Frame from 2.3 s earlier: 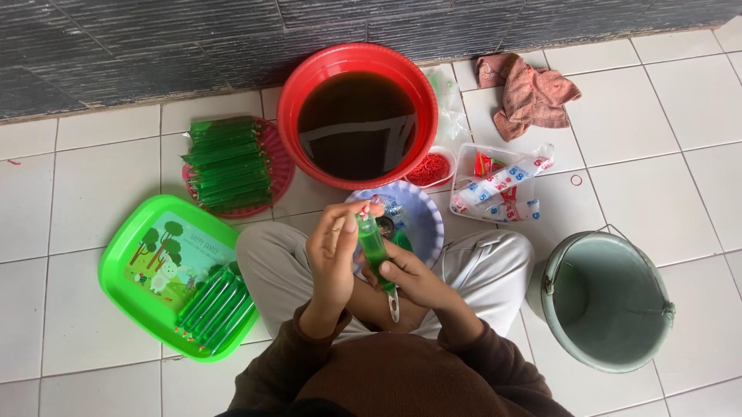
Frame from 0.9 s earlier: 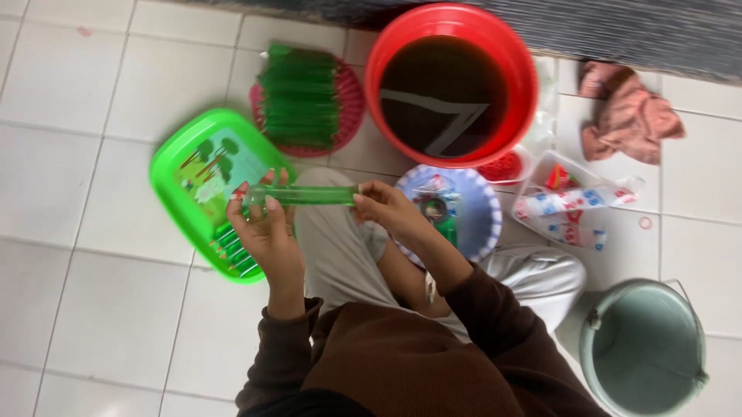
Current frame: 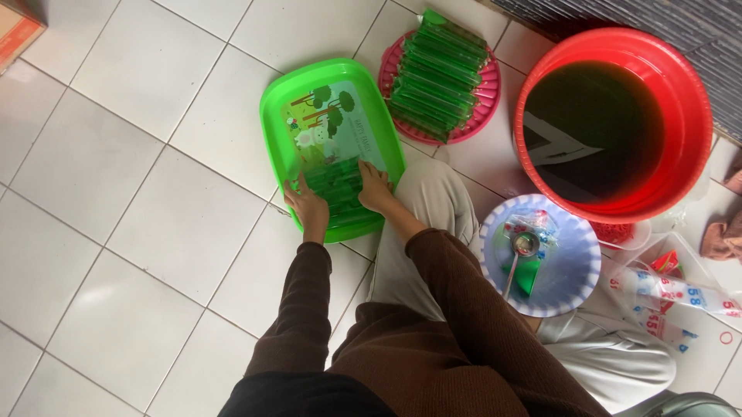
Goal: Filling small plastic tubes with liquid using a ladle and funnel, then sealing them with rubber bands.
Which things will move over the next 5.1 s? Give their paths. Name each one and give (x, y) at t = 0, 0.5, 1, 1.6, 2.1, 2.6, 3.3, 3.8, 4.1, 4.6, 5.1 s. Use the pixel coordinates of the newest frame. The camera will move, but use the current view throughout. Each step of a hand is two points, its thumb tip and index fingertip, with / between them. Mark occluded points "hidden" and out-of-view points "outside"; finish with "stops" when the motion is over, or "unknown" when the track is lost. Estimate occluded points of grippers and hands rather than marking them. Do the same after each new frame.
clear plastic tube sleeve: hidden hidden hidden hidden outside (540, 232) (616, 276) (624, 284) (621, 286) (611, 283) hidden
green plastic funnel: (525, 275) (525, 275) (525, 275) (525, 275) (525, 275) (525, 275) (681, 284) (700, 312) (697, 313) (689, 308) (625, 292)
metal ladle: (515, 264) (515, 264) (515, 264) (515, 264) (515, 264) (545, 291) outside stops
left hand: (311, 197)/(302, 175) (385, 178)/(376, 155) (587, 270)/(610, 251) (642, 275)/(653, 272) outside (545, 233)/(542, 213) (617, 277)/(617, 277) (627, 293)/(628, 286) (625, 291)/(625, 285) (612, 289)/(612, 283) (588, 285)/(596, 274)
right hand: (368, 193)/(360, 161) (388, 179)/(398, 148) (586, 275)/(609, 265) (634, 284)/(633, 270) (716, 314)/outside (516, 281)/(523, 279) (682, 323)/(680, 321) (701, 355)/(692, 351) (700, 355)/(690, 351) (694, 347)/(686, 344) (659, 339)/(646, 333)

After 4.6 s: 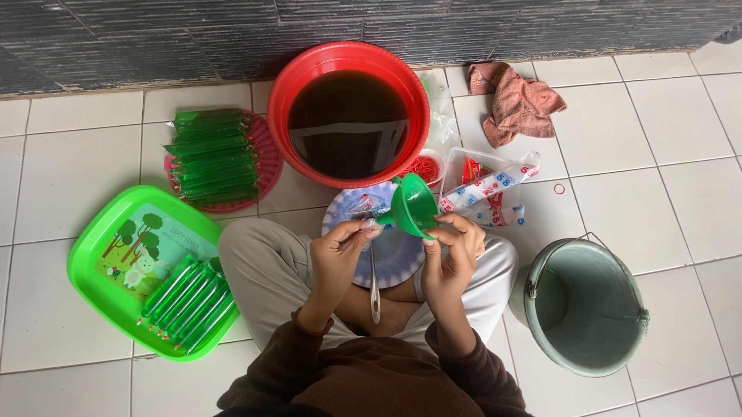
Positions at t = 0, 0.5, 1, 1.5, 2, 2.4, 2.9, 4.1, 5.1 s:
clear plastic tube sleeve: (370, 226) hidden hidden hidden hidden hidden hidden (346, 192) hidden
green plastic funnel: (412, 207) (386, 224) (361, 235) (323, 213) (309, 193) (319, 177) (326, 182) (345, 152) (342, 159)
metal ladle: (373, 268) (373, 268) (373, 268) (379, 244) (412, 153) (411, 108) (382, 142) (388, 135) (404, 142)
left hand: (373, 230)/(371, 225) (369, 236)/(369, 225) (355, 242)/(320, 218) (330, 226)/(288, 207) (317, 208)/(277, 185) (327, 200)/(290, 172) (333, 209)/(292, 179) (354, 170)/(319, 139) (345, 171)/(319, 150)
right hand: (426, 233)/(425, 234) (405, 244)/(399, 246) (405, 247)/(408, 237) (386, 263)/(392, 261) (428, 197)/(427, 192) (414, 151)/(419, 131) (402, 161)/(396, 159) (430, 192)/(415, 165) (405, 169)/(411, 163)

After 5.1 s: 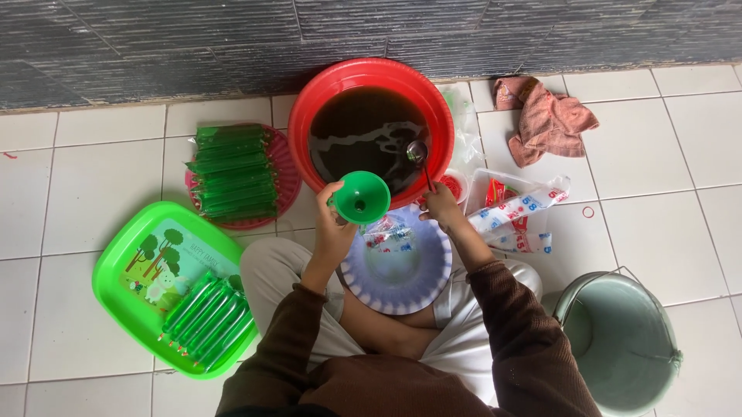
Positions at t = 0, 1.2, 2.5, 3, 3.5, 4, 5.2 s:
clear plastic tube sleeve: hidden (370, 223) (366, 219) (367, 222) (367, 231) (368, 222) (365, 206)
green plastic funnel: (362, 198) (369, 186) (363, 184) (365, 185) (361, 197) (367, 188) (359, 169)
metal ladle: (425, 173) (413, 201) (429, 173) (418, 188) (418, 187) (423, 204) (413, 185)
left hand: (365, 208)/(339, 186) (383, 203)/(349, 167) (369, 198)/(341, 162) (369, 197)/(340, 163) (369, 215)/(334, 177) (376, 203)/(325, 159) (365, 182)/(314, 138)
right hand: (424, 193)/(430, 185) (447, 239)/(431, 215) (428, 199)/(433, 182) (424, 207)/(426, 193) (438, 210)/(429, 194) (469, 261)/(446, 215) (420, 200)/(421, 192)

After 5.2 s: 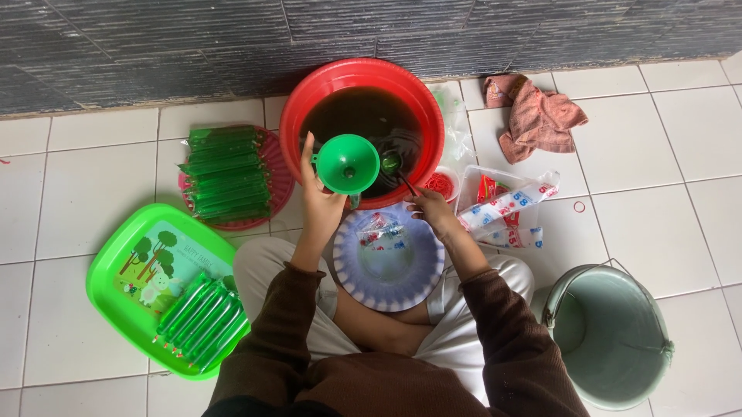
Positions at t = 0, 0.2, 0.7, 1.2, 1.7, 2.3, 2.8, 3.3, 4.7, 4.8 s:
clear plastic tube sleeve: (355, 200) (354, 200) (353, 200) (352, 196) (353, 198) (350, 195) (351, 193) (351, 195) (360, 217) (362, 226)
green plastic funnel: (348, 163) (345, 162) (349, 161) (346, 153) (349, 152) (340, 150) (344, 152) (347, 150) (352, 179) (353, 185)
metal ladle: (406, 182) (406, 182) (427, 154) (416, 173) (409, 164) (419, 149) (418, 168) (422, 142) (417, 208) (427, 207)
left hand: (354, 177)/(303, 133) (352, 175)/(302, 134) (354, 175)/(306, 135) (354, 173)/(303, 138) (357, 169)/(307, 131) (352, 169)/(304, 131) (353, 170)/(307, 130) (355, 172)/(308, 131) (359, 193)/(321, 161) (359, 199)/(324, 167)
right hand: (413, 196)/(414, 189) (419, 196)/(415, 190) (458, 186)/(446, 169) (462, 213)/(437, 180) (453, 227)/(435, 188) (433, 183)/(432, 164) (429, 186)/(428, 177) (457, 186)/(446, 164) (425, 254)/(425, 238) (431, 258)/(435, 239)

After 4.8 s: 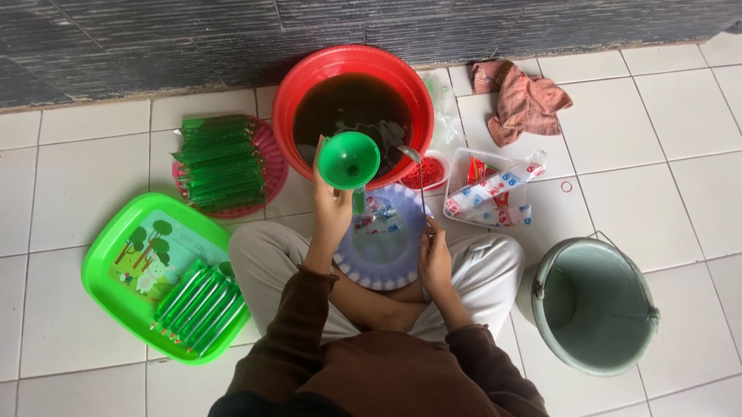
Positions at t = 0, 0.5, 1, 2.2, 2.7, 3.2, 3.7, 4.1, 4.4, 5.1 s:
clear plastic tube sleeve: (358, 200) (367, 243) (376, 291) hidden hidden (358, 233) (365, 240) (368, 230) stops
green plastic funnel: (349, 160) (354, 225) (375, 267) (352, 213) (349, 210) (358, 205) (370, 207) (365, 196) (361, 192) (361, 192)
metal ladle: (421, 188) (383, 256) (395, 327) (408, 145) (393, 143) (395, 158) (408, 202) (414, 209) (416, 203) (439, 206)
left hand: (355, 175)/(321, 142) (357, 227)/(321, 198) (378, 262)/(346, 224) (350, 226)/(325, 200) (352, 216)/(326, 192) (364, 216)/(332, 180) (375, 218)/(342, 175) (378, 212)/(335, 161) (372, 210)/(331, 158) (372, 207)/(326, 157)
right hand: (427, 237)/(429, 218) (403, 279)/(400, 267) (402, 281)/(395, 272) (433, 173)/(431, 168) (415, 162)/(413, 157) (418, 162)/(421, 163) (449, 204)/(448, 197) (463, 218)/(460, 206) (467, 212)/(470, 209) (444, 233)/(446, 226)

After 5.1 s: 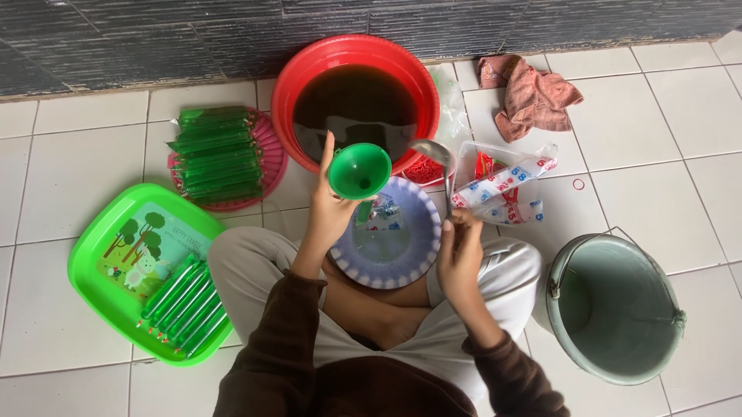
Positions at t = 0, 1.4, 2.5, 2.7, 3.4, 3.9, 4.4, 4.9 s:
clear plastic tube sleeve: (363, 212) (363, 227) (379, 254) (386, 255) (384, 256) (393, 290) (385, 298) (376, 288)
green plastic funnel: (359, 171) (409, 214) (401, 245) stops
metal ladle: (446, 185) (402, 262) stops
left hand: (372, 192)/(323, 134) (367, 209)/(329, 172) (391, 242)/(391, 200) (391, 247)/(387, 240) (388, 257)/(384, 254) (380, 255)/(376, 264) (375, 268)/(366, 283) (370, 271)/(362, 280)
right hand: (451, 223)/(453, 215) (412, 234)/(413, 230) (378, 241)/(382, 231) (380, 250)/(385, 243) (364, 270)/(382, 249) (404, 282)/(378, 261) (379, 267)/(358, 288) (382, 278)/(357, 282)

